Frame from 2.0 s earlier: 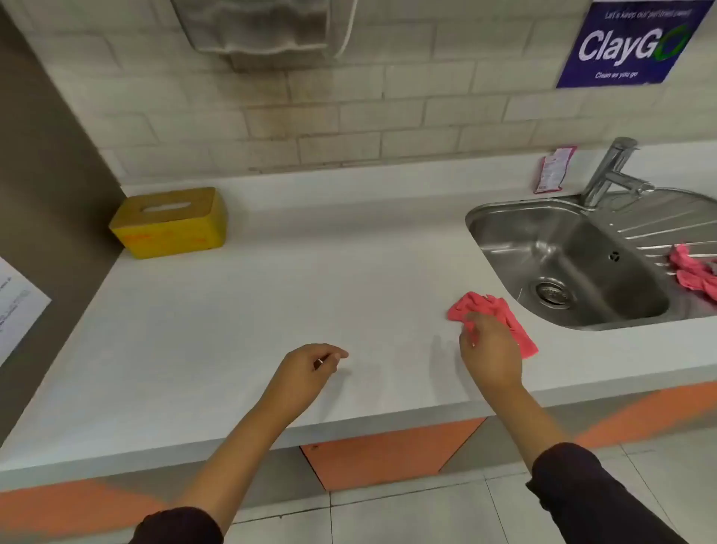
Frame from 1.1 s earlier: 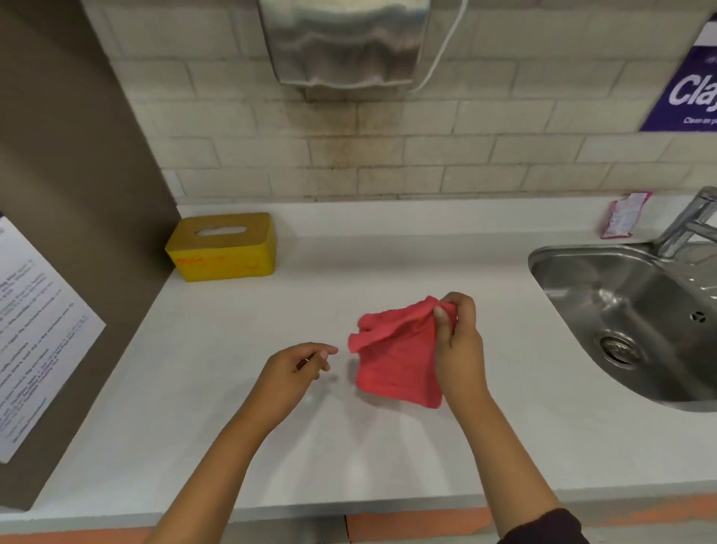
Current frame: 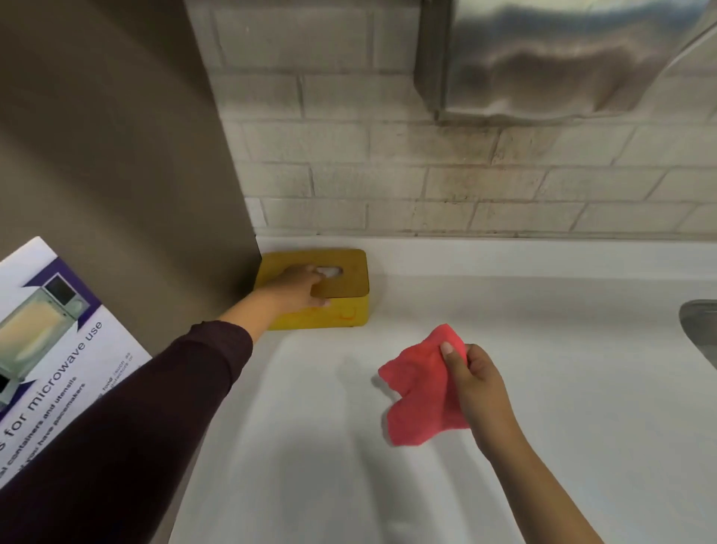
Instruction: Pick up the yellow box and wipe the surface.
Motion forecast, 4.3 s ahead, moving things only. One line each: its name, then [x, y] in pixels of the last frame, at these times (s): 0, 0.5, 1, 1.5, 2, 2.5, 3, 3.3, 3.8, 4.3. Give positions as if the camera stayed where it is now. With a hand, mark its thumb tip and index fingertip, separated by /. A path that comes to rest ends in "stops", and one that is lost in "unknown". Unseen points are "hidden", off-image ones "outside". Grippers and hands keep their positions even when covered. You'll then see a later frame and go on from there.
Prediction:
pink-red rag: [426, 386] [450, 415] [526, 482] [469, 441] [472, 454] [467, 469] [463, 471] [473, 482] [458, 491] [452, 492]
yellow tissue box: [315, 289] [346, 364] [400, 456] [399, 459] [399, 455] [397, 460] [396, 458] [400, 456] [405, 454] [408, 458]
left hand: [328, 303]/[335, 271] [368, 340]/[351, 343] [423, 399]/[425, 375] [434, 400]/[443, 379] [424, 392]/[439, 373] [424, 397]/[440, 379] [422, 396]/[430, 379] stops
right hand: [443, 343]/[442, 365] [464, 403]/[458, 385] [522, 454]/[522, 448] [456, 421]/[445, 395] [471, 435]/[455, 411] [462, 415]/[448, 387] [458, 406]/[443, 380] [457, 443]/[444, 419] [440, 448]/[426, 425] [440, 430]/[425, 410]

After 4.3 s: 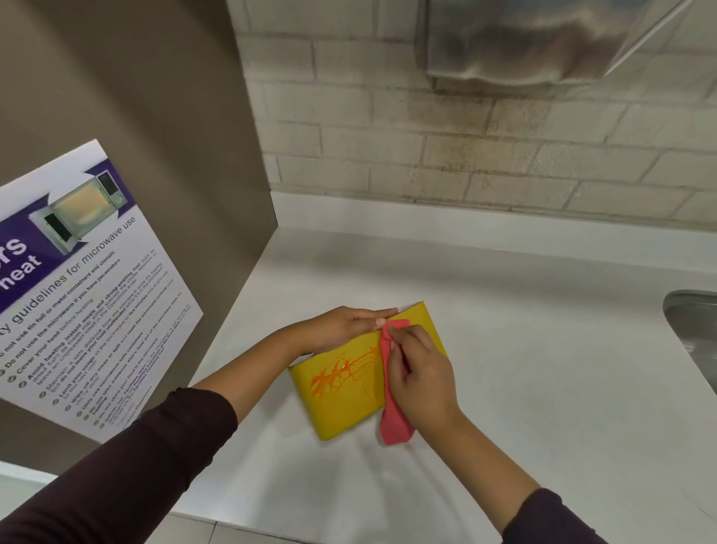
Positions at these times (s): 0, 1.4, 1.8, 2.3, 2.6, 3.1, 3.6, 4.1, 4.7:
pink-red rag: [390, 384] [400, 388] [372, 387] [363, 391] [391, 388] [366, 395] [349, 399] [341, 401] [337, 409]
right hand: [390, 341]/[384, 329] [396, 351]/[384, 340] [368, 360]/[356, 347] [360, 351]/[349, 337] [390, 345]/[377, 337] [364, 365]/[348, 353] [343, 366]/[328, 354] [334, 361]/[319, 348] [328, 363]/[306, 349]

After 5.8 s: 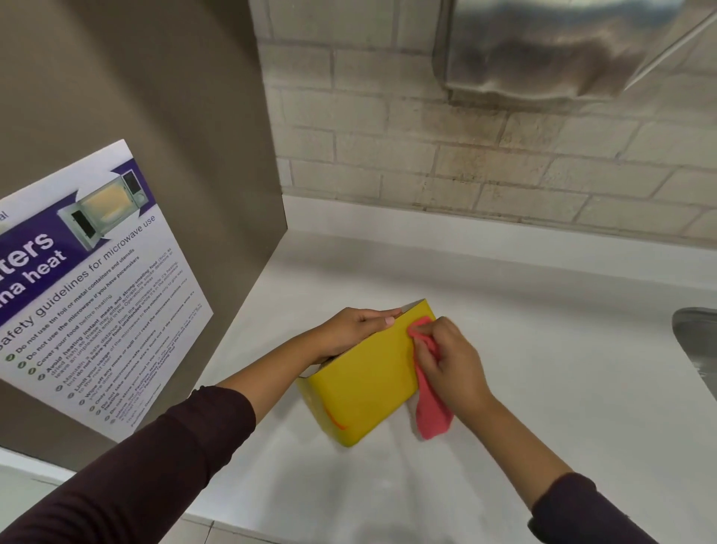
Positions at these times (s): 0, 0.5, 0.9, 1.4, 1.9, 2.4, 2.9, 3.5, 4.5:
pink-red rag: [426, 381] [355, 429] [368, 395] [394, 433] [426, 391] [409, 404] [417, 387] [467, 392] [425, 416]
yellow tissue box: [372, 372] [376, 366] [377, 365] [378, 368] [371, 373] [370, 375] [374, 371] [383, 357] [372, 333]
left hand: [393, 318]/[401, 311] [387, 316]/[396, 310] [389, 319]/[396, 311] [392, 321]/[403, 314] [392, 318]/[401, 311] [391, 313]/[387, 299] [400, 326]/[378, 311] [389, 347]/[388, 281] [342, 308]/[357, 289]
right hand: [415, 339]/[411, 335] [332, 385]/[322, 375] [325, 433]/[319, 430] [344, 439]/[347, 445] [420, 330]/[413, 344] [408, 329]/[399, 338] [352, 414]/[349, 412] [508, 335]/[493, 333] [445, 332]/[429, 341]

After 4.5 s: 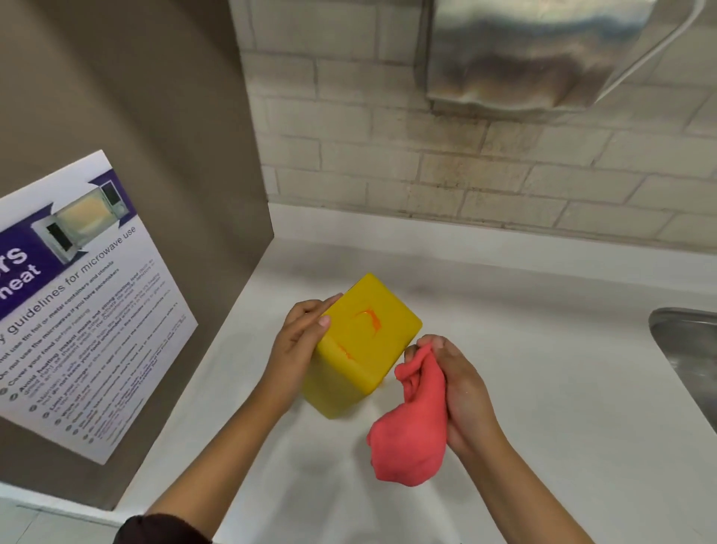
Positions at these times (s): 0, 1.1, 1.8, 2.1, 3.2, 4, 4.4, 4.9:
pink-red rag: [412, 424] [402, 351] [380, 343] [379, 342] [368, 343] [405, 352] [359, 346] [366, 397]
yellow tissue box: [358, 342] [355, 347] [347, 350] [346, 351] [352, 357] [355, 354] [353, 361] [359, 352]
left hand: [329, 317]/[343, 298] [323, 316]/[347, 301] [319, 314]/[344, 298] [318, 315]/[344, 298] [323, 317]/[350, 302] [321, 321]/[350, 307] [310, 323]/[336, 332] [324, 317]/[355, 307]
right hand: [431, 339]/[415, 349] [408, 312]/[402, 291] [383, 322]/[374, 286] [386, 314]/[381, 280] [376, 337]/[357, 301] [409, 333]/[389, 306] [365, 343]/[341, 310] [375, 380]/[345, 391]

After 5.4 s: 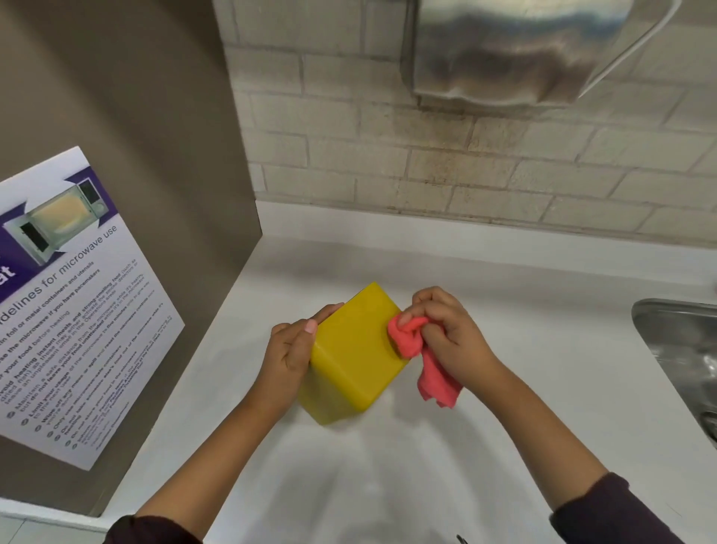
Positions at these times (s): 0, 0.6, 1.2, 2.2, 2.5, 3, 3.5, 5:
pink-red rag: [426, 359] [358, 403] [407, 396] [322, 455] [370, 386] [349, 341] [315, 360] [353, 351]
yellow tissue box: [354, 351] [360, 349] [354, 353] [301, 362] [291, 372] [288, 377] [291, 373] [294, 372]
left hand: [311, 320]/[340, 306] [310, 316]/[344, 307] [317, 324]/[343, 304] [246, 331]/[264, 332] [231, 348]/[264, 346] [231, 352]/[264, 343] [234, 354]/[264, 346] [251, 357]/[273, 344]
right hand: [424, 328]/[394, 324] [364, 393]/[335, 394] [411, 356]/[406, 343] [320, 424]/[296, 417] [367, 347]/[360, 330] [343, 317]/[346, 295] [317, 346]/[309, 327] [353, 320]/[342, 300]

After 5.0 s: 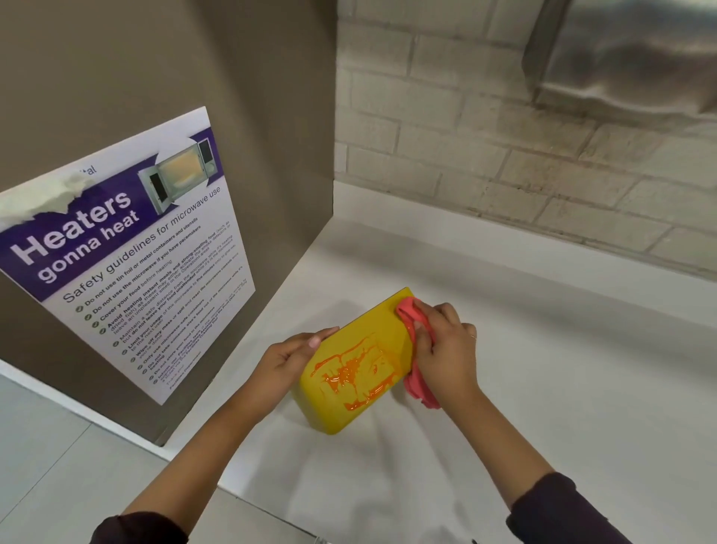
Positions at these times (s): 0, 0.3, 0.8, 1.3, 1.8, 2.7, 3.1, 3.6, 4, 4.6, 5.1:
pink-red rag: [417, 352] [389, 366] [384, 355] [401, 342] [407, 356] [364, 380] [374, 374] [388, 369] [349, 387] [364, 378] [340, 413]
right hand: [423, 321]/[413, 298] [393, 345]/[380, 322] [387, 336]/[378, 314] [400, 315]/[395, 291] [406, 326]/[392, 307] [363, 362]/[351, 340] [380, 342]/[370, 321] [390, 335]/[380, 318] [347, 359]/[332, 344] [366, 353]/[357, 330] [347, 397]/[319, 391]

